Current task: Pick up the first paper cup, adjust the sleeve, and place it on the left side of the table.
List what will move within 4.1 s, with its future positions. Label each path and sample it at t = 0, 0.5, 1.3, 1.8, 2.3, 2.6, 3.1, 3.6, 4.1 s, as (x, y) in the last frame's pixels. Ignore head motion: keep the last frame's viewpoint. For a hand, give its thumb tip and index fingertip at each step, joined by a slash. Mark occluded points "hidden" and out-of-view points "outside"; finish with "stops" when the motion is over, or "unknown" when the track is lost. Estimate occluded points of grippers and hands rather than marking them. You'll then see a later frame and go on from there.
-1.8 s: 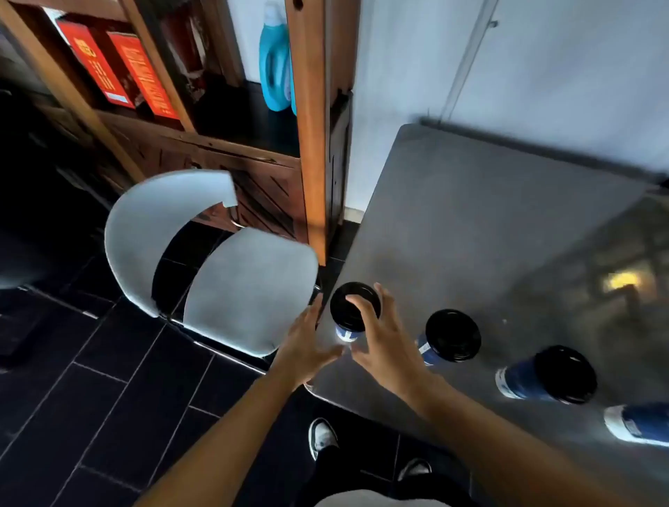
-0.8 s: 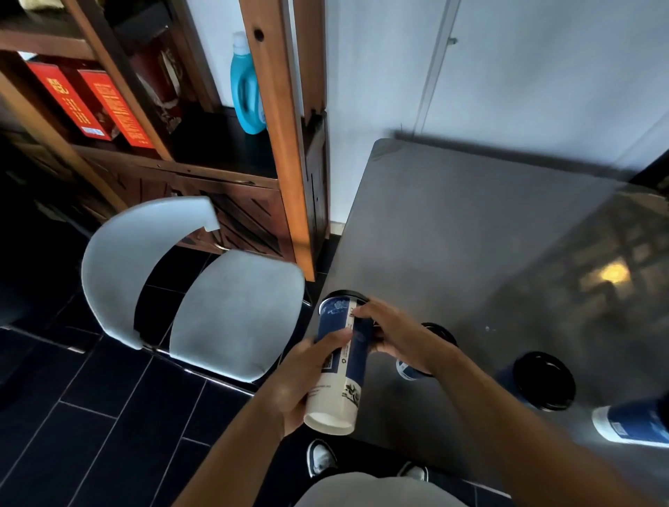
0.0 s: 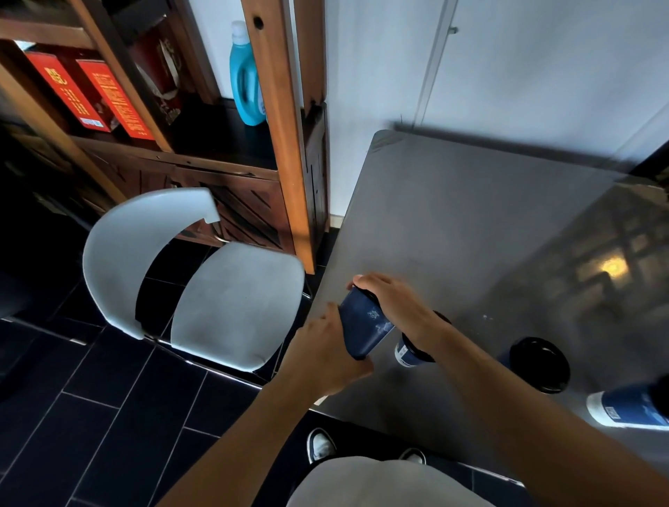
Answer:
blue paper cup with black lid: (352, 335) (359, 336) (358, 312) (365, 318) (363, 308) (355, 304) (358, 305) (353, 298) (353, 309)
left hand: (368, 358)/(344, 317) (376, 356)/(355, 320) (336, 279)/(361, 293) (364, 291)/(354, 297) (352, 283)/(356, 297) (343, 282)/(364, 322) (344, 284)/(366, 316) (335, 280)/(367, 301) (345, 284)/(365, 304)
right hand: (357, 277)/(345, 288) (356, 272)/(347, 287) (373, 262)/(357, 278) (371, 260)/(356, 282) (373, 261)/(353, 276) (373, 256)/(357, 275) (374, 256)/(360, 276) (375, 254)/(360, 269) (373, 253)/(363, 271)

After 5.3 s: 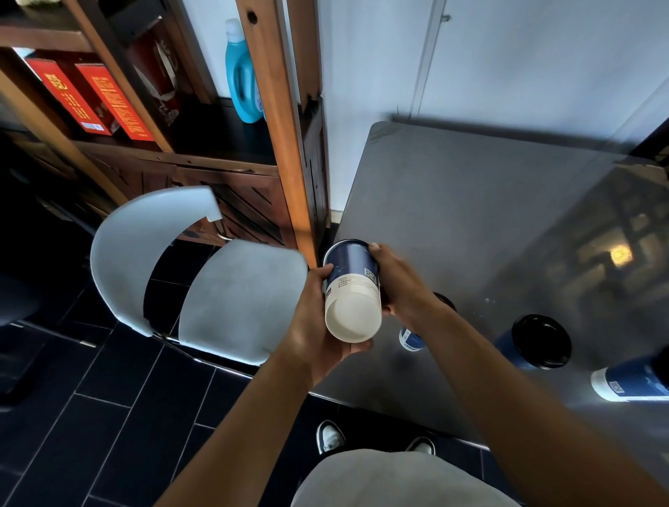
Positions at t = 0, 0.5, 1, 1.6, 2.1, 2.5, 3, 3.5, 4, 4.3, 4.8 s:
blue paper cup with black lid: (351, 289) (357, 295) (361, 295) (355, 294) (350, 283) (335, 251) (361, 213) (365, 198) (361, 199) stops
left hand: (338, 267)/(374, 289) (342, 266)/(361, 279) (342, 277)/(367, 291) (346, 269)/(371, 283) (331, 279)/(343, 264) (328, 277)/(325, 249) (348, 230)/(350, 205) (353, 213)/(351, 197) (352, 219)/(345, 201) (345, 232)/(325, 213) (357, 300)/(373, 277)
right hand: (368, 242)/(359, 263) (371, 241)/(362, 258) (375, 242)/(365, 257) (374, 242)/(365, 259) (351, 270)/(351, 276) (344, 259)/(344, 242) (362, 233)/(363, 208) (369, 214)/(366, 189) (366, 217)/(360, 205) (383, 222)/(392, 196) (448, 255)/(438, 235)

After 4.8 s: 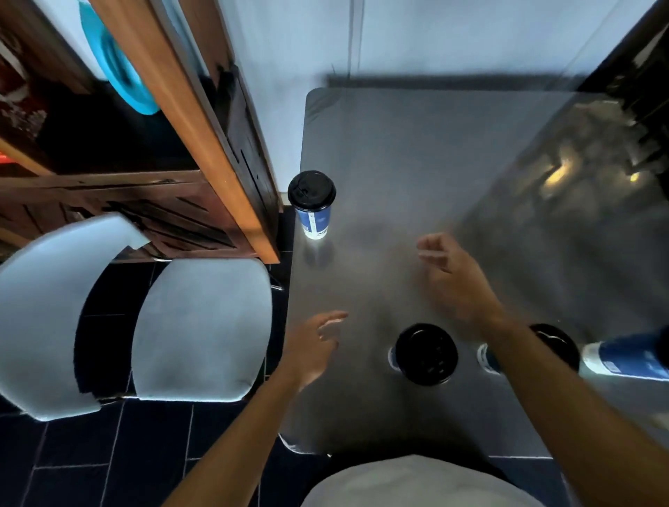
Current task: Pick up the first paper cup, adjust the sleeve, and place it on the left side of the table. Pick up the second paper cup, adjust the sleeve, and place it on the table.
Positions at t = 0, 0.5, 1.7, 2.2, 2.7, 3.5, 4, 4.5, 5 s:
blue paper cup with black lid: (421, 354) (422, 352) (428, 368) (426, 393) (435, 380) (443, 379) (438, 391) (442, 353) (438, 353)
left hand: (336, 343)/(348, 310) (405, 387)/(430, 330) (456, 351)/(442, 341) (483, 420)/(452, 336) (467, 428)/(432, 375) (492, 427)/(448, 367) (499, 431)/(462, 378) (462, 336)/(464, 339) (444, 332)/(439, 345)
right hand: (433, 276)/(418, 256) (456, 407)/(435, 349) (454, 338)/(430, 352) (481, 353)/(457, 352) (472, 349)/(442, 349) (484, 341)/(450, 341) (488, 329)/(452, 337) (493, 309)/(446, 315) (480, 330)/(445, 316)

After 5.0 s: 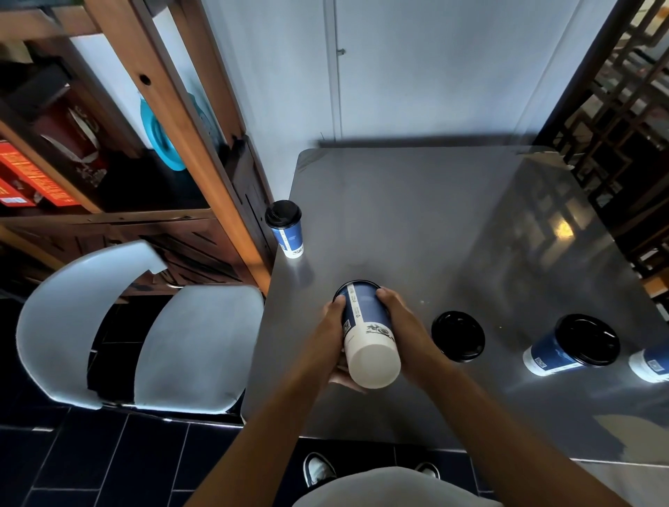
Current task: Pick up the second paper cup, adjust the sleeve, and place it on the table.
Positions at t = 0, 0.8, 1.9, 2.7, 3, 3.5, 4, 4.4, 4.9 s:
blue paper cup with black lid: (367, 332) (377, 329) (370, 325) (364, 318) (361, 308) (365, 316) (361, 311) (357, 323) (357, 313)
left hand: (347, 294)/(357, 316) (366, 298)/(360, 312) (372, 296)/(357, 302) (357, 287)/(363, 309) (343, 288)/(377, 314) (348, 287)/(363, 324) (343, 290)/(373, 322) (353, 292)/(367, 309) (340, 293)/(369, 317)
right hand: (372, 292)/(363, 293) (385, 286)/(363, 306) (371, 282)/(364, 287) (368, 280)/(366, 269) (378, 280)/(365, 276) (377, 278)/(363, 272) (382, 283)/(368, 274) (375, 282)/(370, 272) (378, 283)/(365, 279)

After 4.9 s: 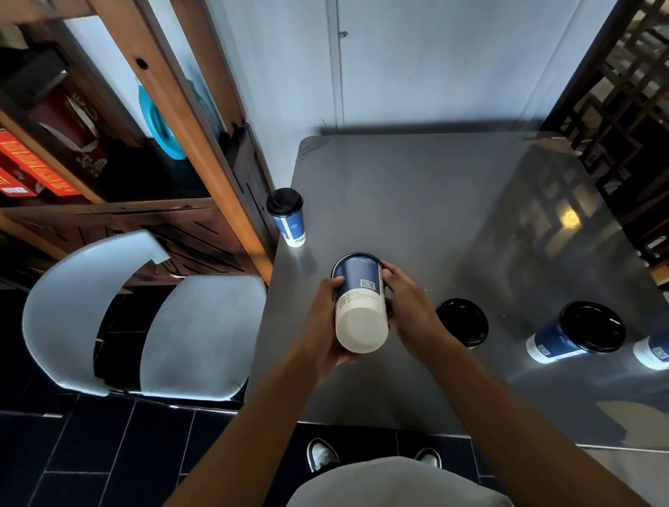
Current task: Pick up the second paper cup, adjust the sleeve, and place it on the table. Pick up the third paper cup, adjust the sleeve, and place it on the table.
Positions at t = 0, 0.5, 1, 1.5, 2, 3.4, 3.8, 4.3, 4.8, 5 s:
blue paper cup with black lid: (360, 300) (363, 307) (365, 306) (362, 299) (347, 290) (357, 216) stops
left hand: (343, 279)/(371, 304) (351, 289)/(371, 307) (347, 276)/(369, 311) (347, 280)/(378, 303) (341, 308)/(334, 287) (350, 235)/(345, 217) (348, 238)/(343, 218) (334, 256)/(323, 238) (380, 310)/(391, 294) (402, 322)/(421, 297)
right hand: (381, 271)/(368, 266) (378, 269)/(367, 264) (379, 270)/(364, 277) (379, 269)/(370, 282) (353, 315)/(359, 287) (363, 237)/(370, 216) (364, 240)/(369, 219) (384, 246)/(393, 223) (445, 281)/(450, 271) (461, 295)/(463, 285)

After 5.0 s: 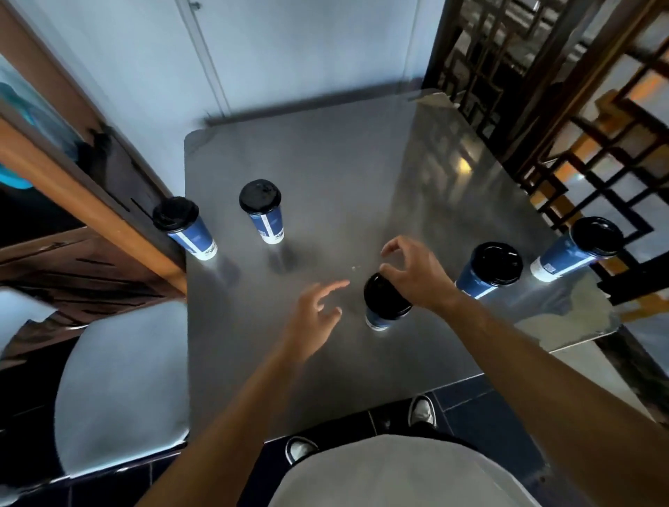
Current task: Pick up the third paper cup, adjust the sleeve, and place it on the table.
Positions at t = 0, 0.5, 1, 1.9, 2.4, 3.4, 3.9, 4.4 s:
blue paper cup with black lid: (385, 302) (387, 300) (392, 319) (393, 314) (390, 330) (401, 348) (389, 350) (393, 333)
left hand: (335, 311)/(347, 281) (384, 326)/(389, 285) (376, 307)/(374, 276) (420, 286)/(373, 280) (420, 344)/(390, 279) (430, 337)/(416, 341) (431, 344)/(403, 330) (418, 341)/(383, 318)
right hand: (384, 267)/(383, 257) (430, 312)/(398, 281) (410, 300)/(393, 274) (401, 278)/(386, 294) (404, 258)/(400, 288) (418, 291)/(387, 283) (399, 274)/(375, 291) (392, 283)/(376, 298)

